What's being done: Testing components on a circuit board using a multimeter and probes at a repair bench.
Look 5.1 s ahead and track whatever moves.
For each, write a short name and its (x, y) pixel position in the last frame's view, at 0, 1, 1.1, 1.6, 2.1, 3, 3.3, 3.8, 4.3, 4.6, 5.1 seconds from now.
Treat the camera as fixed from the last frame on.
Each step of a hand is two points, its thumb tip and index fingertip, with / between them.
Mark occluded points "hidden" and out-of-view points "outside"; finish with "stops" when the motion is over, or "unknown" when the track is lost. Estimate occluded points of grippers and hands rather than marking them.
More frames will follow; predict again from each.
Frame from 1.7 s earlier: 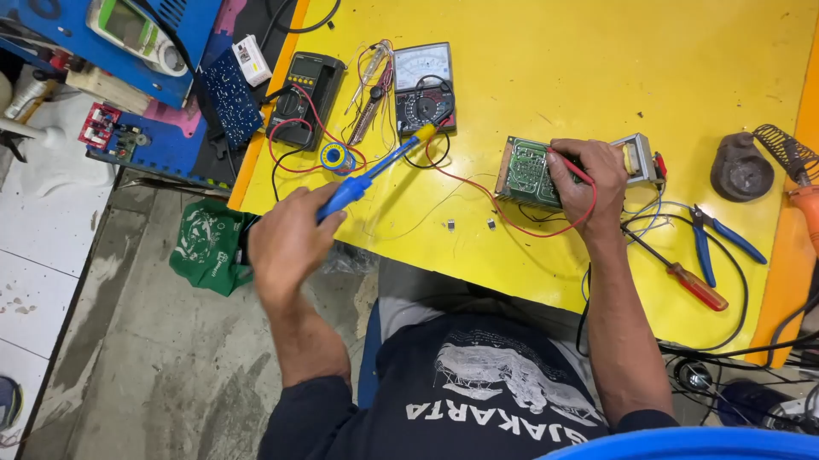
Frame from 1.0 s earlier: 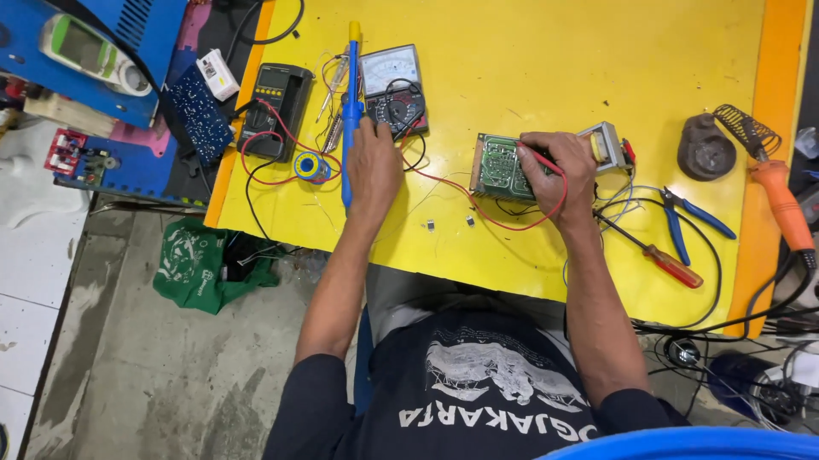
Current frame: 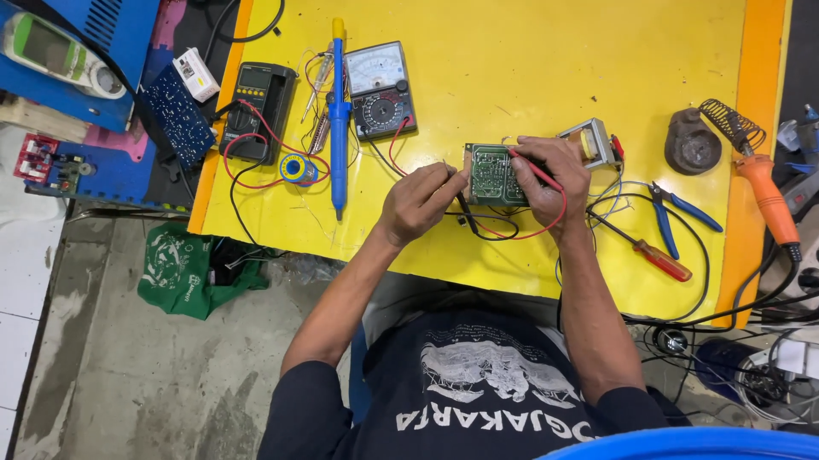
black multimeter probe: (463, 206) (367, 189) (383, 202) (334, 233) (430, 184) (442, 192) stops
red multimeter probe: (534, 167) (533, 169) (532, 168) (531, 167) (530, 175) (517, 192) stops
left hand: (457, 181)/(468, 173) (402, 194)/(397, 198) (424, 199)/(421, 209) (365, 237)/(366, 237) (462, 181)/(458, 164) (468, 181)/(470, 171) stops
right hand: (512, 157)/(517, 149) (513, 160)/(517, 152) (511, 161)/(516, 151) (511, 158)/(514, 149) (509, 164)/(513, 155) (497, 182)/(503, 175) (494, 184)/(498, 180) stops

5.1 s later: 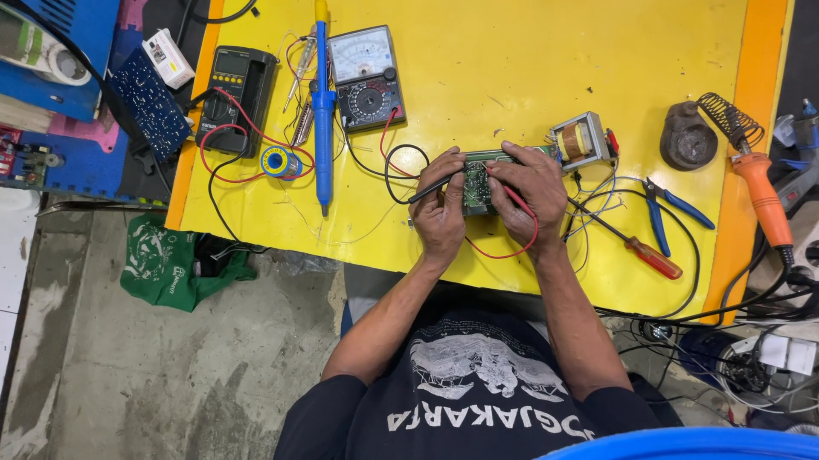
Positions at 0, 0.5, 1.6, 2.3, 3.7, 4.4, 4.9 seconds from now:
black multimeter probe: (434, 188) (429, 180) (436, 159) (438, 161) (440, 162) (447, 160) (446, 159)
red multimeter probe: (507, 189) (505, 183) (528, 143) (528, 142) (522, 176) (505, 192) (508, 190)
left hand: (461, 173)/(463, 164) (458, 171)/(462, 161) (460, 149)/(463, 144) (461, 153)/(466, 147) stops
right hand: (488, 176)/(490, 174) (485, 168)/(488, 163) (503, 147)/(507, 142) (504, 150)/(509, 145) (499, 168)/(503, 162) (485, 175)/(487, 171) (489, 173)/(492, 167)

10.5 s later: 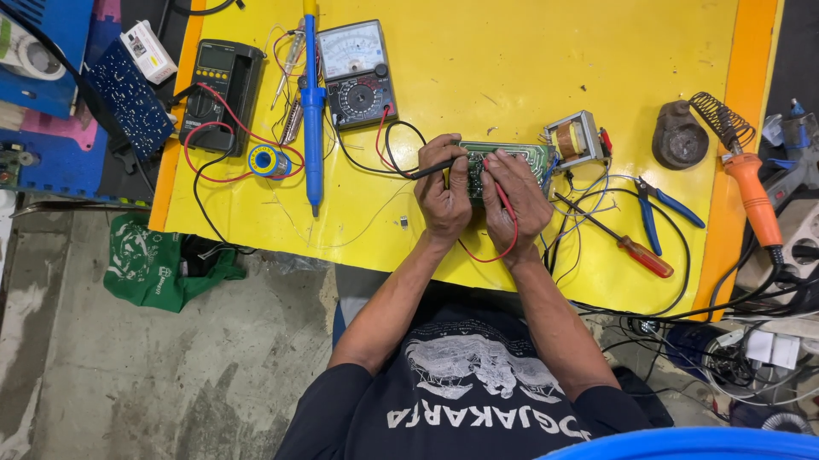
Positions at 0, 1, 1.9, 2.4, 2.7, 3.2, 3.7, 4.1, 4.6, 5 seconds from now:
black multimeter probe: (436, 167) (435, 168) (429, 170) (429, 174) (428, 173) (429, 169) (427, 165) (422, 161) (412, 174) (416, 187)
red multimeter probe: (499, 190) (499, 190) (514, 165) (535, 157) (492, 154) (488, 144) (481, 142) (567, 166) (519, 214) (494, 217)
left hand: (459, 158)/(464, 152) (457, 157)/(461, 152) (452, 158)/(458, 152) (451, 164)/(457, 156) (451, 163)/(457, 155) (452, 159)/(458, 151) (448, 155)/(456, 148) (451, 153)/(455, 149) (444, 173)/(450, 169) (448, 185)/(453, 181)
right hand: (479, 172)/(485, 166) (479, 172)/(484, 166) (494, 163)/(493, 146) (510, 156)/(505, 144) (481, 159)/(469, 156) (480, 151)/(475, 147) (478, 151)/(477, 151) (550, 167)/(536, 153) (508, 204)/(521, 187) (477, 209)/(482, 198)

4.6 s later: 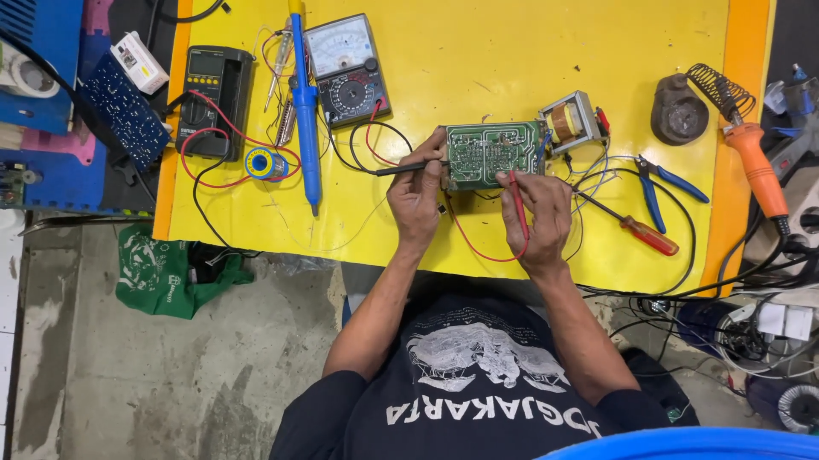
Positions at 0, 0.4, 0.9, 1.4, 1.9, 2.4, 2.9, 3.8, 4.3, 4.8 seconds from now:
black multimeter probe: (407, 167) (412, 180) (413, 182) (414, 182) (412, 183) (412, 182) (415, 182) stops
red multimeter probe: (517, 201) (492, 205) (490, 204) (490, 204) (491, 205) (489, 204) (489, 204) (492, 205) (491, 204) (504, 208)
left hand: (438, 164)/(444, 160) (443, 176)/(448, 172) (443, 176)/(448, 174) (444, 178)/(448, 175) (443, 178)/(449, 174) (442, 178)/(448, 174) (445, 177)/(451, 173) stops
right hand: (505, 191)/(517, 173) (474, 198)/(479, 187) (475, 195)/(477, 186) (475, 192)/(477, 184) (476, 195)/(477, 186) (473, 193)/(475, 185) (473, 194)/(477, 186) (474, 192)/(477, 186) (475, 192)/(478, 185) (489, 195)/(491, 187)

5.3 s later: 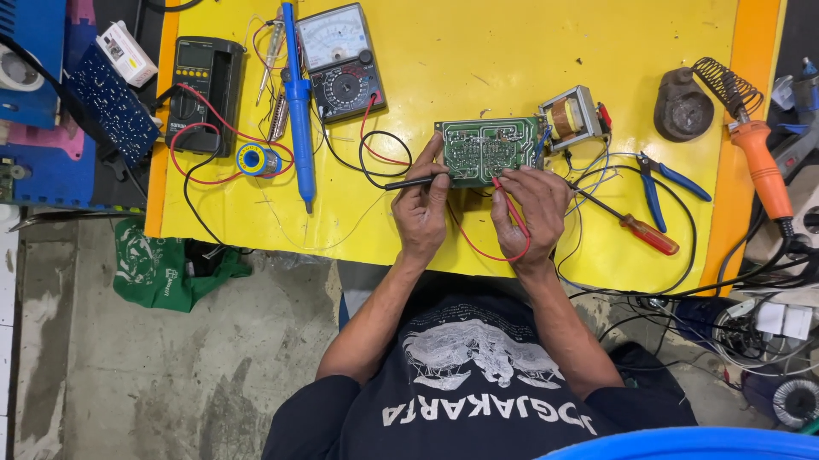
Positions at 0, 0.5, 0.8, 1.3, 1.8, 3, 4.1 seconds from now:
black multimeter probe: (415, 181) (413, 182) (414, 182) (413, 183) (407, 185) (432, 195) (436, 202)
red multimeter probe: (508, 202) (509, 202) (508, 201) (496, 200) (487, 205) (521, 204) (523, 202)
left hand: (448, 176)/(452, 171) (447, 175)/(451, 171) (446, 175)/(450, 171) (446, 176)/(450, 172) (442, 178)/(444, 173) (461, 186)/(454, 177) (463, 192)/(456, 182)
right hand: (495, 190)/(499, 181) (495, 191)/(498, 183) (494, 188)/(497, 180) (480, 189)/(484, 179) (469, 195)/(475, 183) (506, 191)/(513, 183) (511, 187)/(512, 183)

